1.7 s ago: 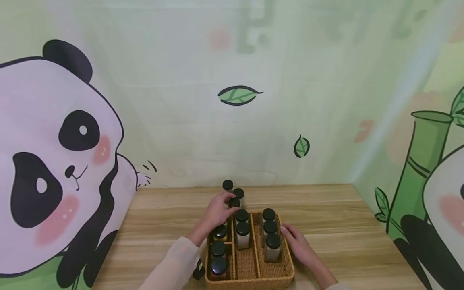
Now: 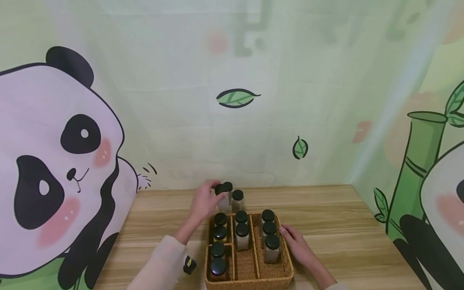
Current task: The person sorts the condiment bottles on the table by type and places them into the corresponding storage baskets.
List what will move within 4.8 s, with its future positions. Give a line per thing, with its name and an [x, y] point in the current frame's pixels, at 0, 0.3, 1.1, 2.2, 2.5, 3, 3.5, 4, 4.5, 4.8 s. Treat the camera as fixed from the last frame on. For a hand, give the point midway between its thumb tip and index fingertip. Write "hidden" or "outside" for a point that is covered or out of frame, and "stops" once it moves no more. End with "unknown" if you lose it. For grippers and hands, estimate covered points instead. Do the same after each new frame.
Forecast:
black-capped glass spice jar: [223, 198] [228, 196] [244, 242] [245, 251] stops
left hand: [222, 185] [229, 184] [247, 224] [246, 239] [246, 239] [244, 239] [242, 231] [240, 199] [238, 193] [239, 192]

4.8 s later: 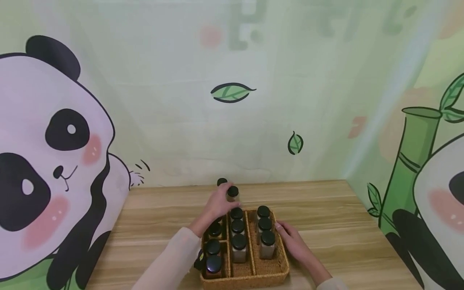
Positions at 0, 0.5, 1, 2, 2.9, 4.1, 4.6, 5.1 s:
black-capped glass spice jar: [233, 197] [232, 200] [231, 203] [237, 196] [272, 252] [274, 261] stops
left hand: [234, 189] [232, 192] [232, 194] [237, 182] [271, 238] [274, 247] stops

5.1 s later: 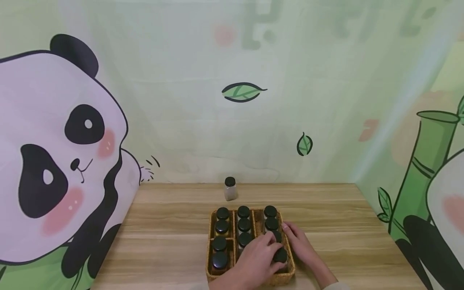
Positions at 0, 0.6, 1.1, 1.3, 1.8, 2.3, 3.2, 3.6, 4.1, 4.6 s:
black-capped glass spice jar: [231, 188] [231, 188] [231, 188] [231, 188] [231, 188] [231, 188] [230, 196] [228, 198] [219, 192] [231, 197]
left hand: [277, 247] [251, 205] [230, 179] [227, 176] [229, 175] [230, 179] [230, 187] [229, 189] [220, 182] [233, 185]

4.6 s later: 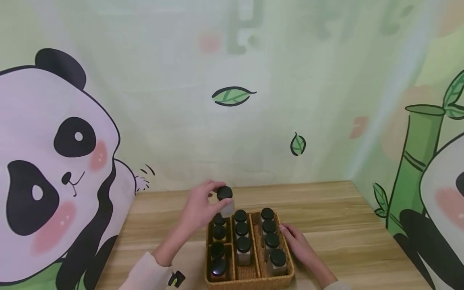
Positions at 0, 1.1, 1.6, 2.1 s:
black-capped glass spice jar: [225, 201] [248, 265] stops
left hand: [227, 189] [250, 253] stops

